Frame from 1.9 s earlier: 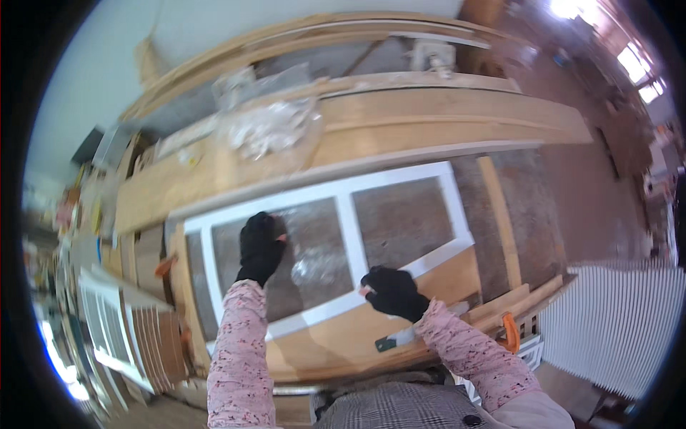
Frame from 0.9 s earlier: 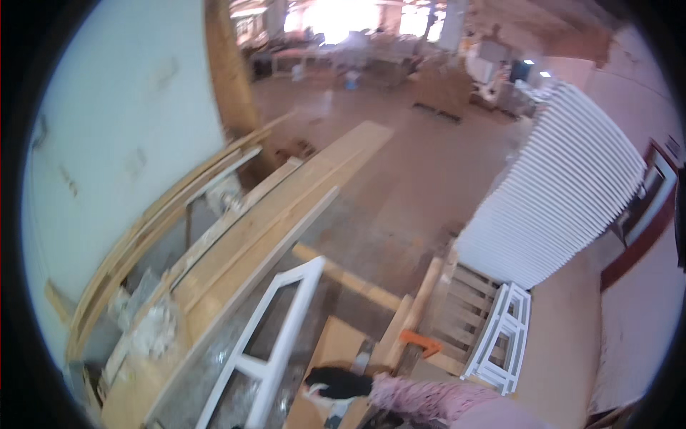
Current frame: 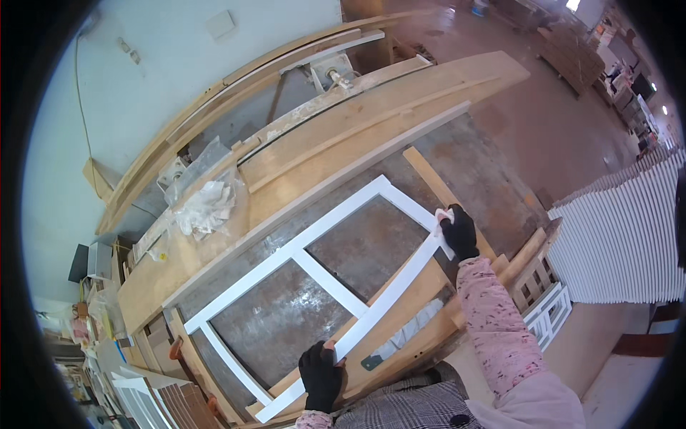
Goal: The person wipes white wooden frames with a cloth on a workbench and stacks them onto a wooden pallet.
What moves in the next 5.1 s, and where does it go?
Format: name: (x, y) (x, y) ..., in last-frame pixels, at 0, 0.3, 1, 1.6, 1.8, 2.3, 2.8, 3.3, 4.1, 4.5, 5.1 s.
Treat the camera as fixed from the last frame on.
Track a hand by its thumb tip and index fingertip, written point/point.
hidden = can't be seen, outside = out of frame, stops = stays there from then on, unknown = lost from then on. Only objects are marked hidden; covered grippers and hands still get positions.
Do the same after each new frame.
white wooden frame: (316, 292) (314, 293) (317, 294) (312, 299) (308, 297) (296, 307) (295, 311) (276, 307) (281, 310) (307, 301) (310, 292)
white wiping cloth: (445, 227) (445, 223) (405, 199) (316, 247) (323, 246) (217, 313) (216, 309) (274, 392) (343, 353) (383, 325) (396, 298)
left hand: (343, 362)/(331, 345) (340, 361)/(329, 343) (341, 360)/(330, 343) (350, 356)/(335, 338) (352, 354)/(337, 336) (358, 345)/(346, 331) (352, 342)/(344, 332) (342, 352)/(336, 341) (326, 359)/(317, 350) (348, 352)/(333, 335) (325, 355)/(310, 340)
right hand: (440, 218)/(446, 212) (440, 213)/(444, 203) (401, 185)/(405, 177) (304, 246)/(304, 241) (307, 244)/(304, 238) (202, 311)/(201, 304) (201, 308)/(199, 302) (277, 394)/(273, 391) (296, 380)/(292, 376) (367, 311)/(366, 303) (381, 290)/(385, 281)

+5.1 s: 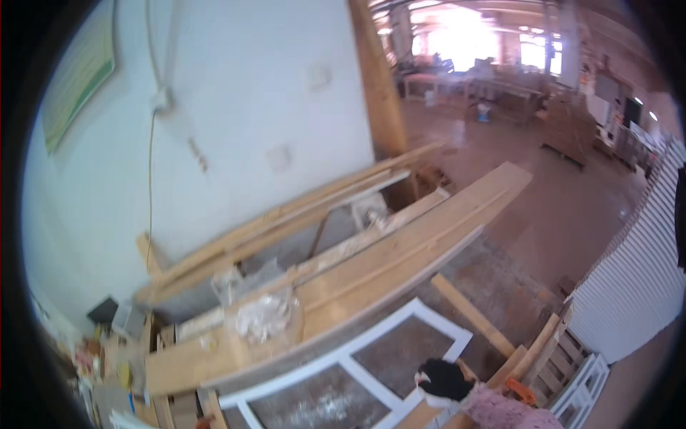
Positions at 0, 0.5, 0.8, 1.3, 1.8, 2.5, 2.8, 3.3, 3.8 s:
white wooden frame: (354, 391) (363, 367) (361, 377) (508, 313) (568, 412) (563, 409) (562, 408) (566, 409) (591, 411)
left hand: outside (263, 393)/(250, 375) (241, 398)/(224, 375) (375, 404)/(357, 378) (534, 427)/(533, 421) (536, 423)/(534, 415) (535, 423)/(533, 414) outside outside
right hand: (418, 387)/(422, 381) outside outside outside outside outside outside outside outside

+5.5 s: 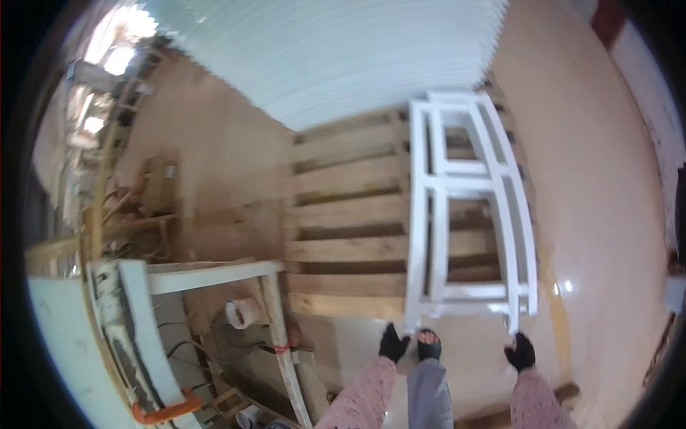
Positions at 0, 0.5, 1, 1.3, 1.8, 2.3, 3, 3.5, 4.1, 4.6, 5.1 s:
white wiping cloth: hidden hidden hidden outside outside outside (144, 335) (148, 333) (144, 331) (148, 351) (136, 360)
left hand: (405, 339)/(388, 325) (357, 428)/(349, 408) outside outside outside outside outside outside stops
right hand: (500, 349)/(511, 334) (363, 402)/(359, 384) outside outside outside outside (143, 339)/(141, 327) (146, 335)/(143, 327) (144, 332)/(140, 325) (146, 351)/(143, 341) (133, 356)/(128, 351)

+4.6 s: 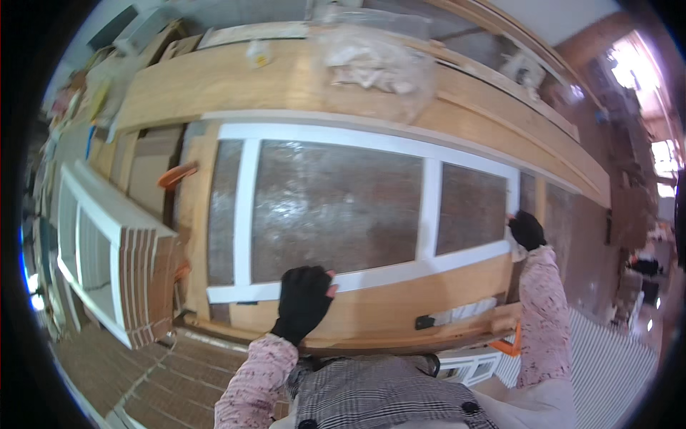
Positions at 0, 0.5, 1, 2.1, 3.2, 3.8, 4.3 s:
white wooden frame: (370, 209) (386, 213) (388, 209) (378, 202) (383, 205) (381, 210) (377, 211)
white wiping cloth: (516, 243) (529, 256) (524, 252) (515, 263) (536, 236) (419, 258) (450, 244)
left hand: (336, 288)/(333, 274) (330, 287)/(329, 273) (331, 285)/(330, 271) (322, 282)/(318, 270) (325, 285)/(323, 273) stops
right hand: (513, 219)/(521, 224) (532, 247)/(538, 237) (532, 249)/(537, 243) (513, 272)/(523, 263) (535, 240)/(542, 229) (429, 273)/(425, 265) (451, 251)/(456, 250)

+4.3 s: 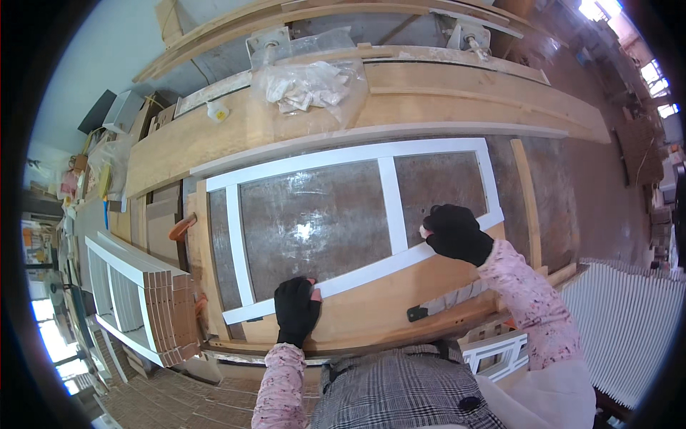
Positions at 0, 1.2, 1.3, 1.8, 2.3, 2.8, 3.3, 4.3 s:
white wooden frame: (348, 218) (355, 213) (356, 214) (355, 218) (351, 215) (317, 213) (298, 225) (323, 213)
white wiping cloth: (424, 231) (496, 151) (498, 149) (392, 157) (406, 161) (342, 166) (254, 182) (260, 302)
left hand: (318, 292)/(313, 281) (322, 293)/(313, 284) (321, 294)/(313, 284) (321, 294)/(315, 284) (325, 294)/(318, 283) (329, 292)/(321, 284) (330, 291)/(325, 285) (342, 284)/(337, 278)
right hand: (427, 237)/(432, 235) (495, 150)/(497, 142) (496, 147)/(498, 139) (393, 157)/(395, 152) (404, 159)/(406, 153) (342, 162)/(341, 151) (248, 180)/(250, 173) (260, 302)/(259, 299)

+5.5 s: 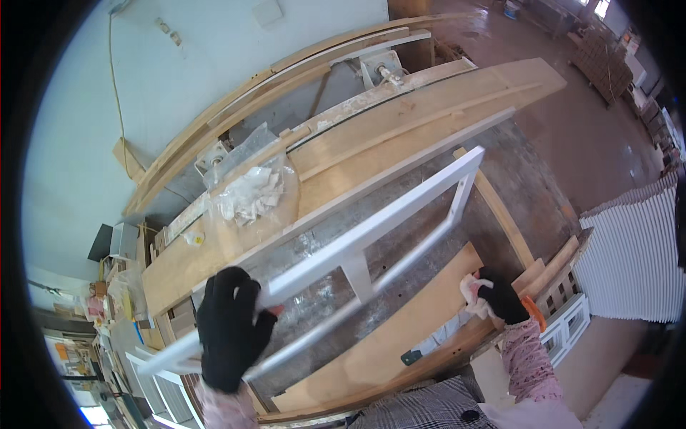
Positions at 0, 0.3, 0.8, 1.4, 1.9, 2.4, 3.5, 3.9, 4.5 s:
white wooden frame: (332, 284) (355, 287) (357, 287) (355, 287) (355, 289) (351, 300) (326, 302) (331, 306) (324, 302)
white wiping cloth: (475, 294) (505, 271) (487, 243) (492, 218) (442, 189) (352, 241) (237, 303) (246, 300) (288, 392)
left hand: (273, 312)/(253, 287) (353, 365)/(351, 346) (377, 361)/(367, 337) (378, 359)/(368, 337) (380, 360)/(370, 337) (384, 358)/(374, 335) (391, 342)/(382, 330) (393, 337)/(385, 327) (381, 346)/(378, 333)
right hand: (476, 287)/(476, 279) (507, 264)/(506, 259) (484, 236)/(487, 230) (489, 218)/(493, 208) (439, 182)/(445, 171) (355, 241)/(354, 232) (235, 305)/(232, 297) (243, 301)/(239, 296) (290, 391)/(288, 389)

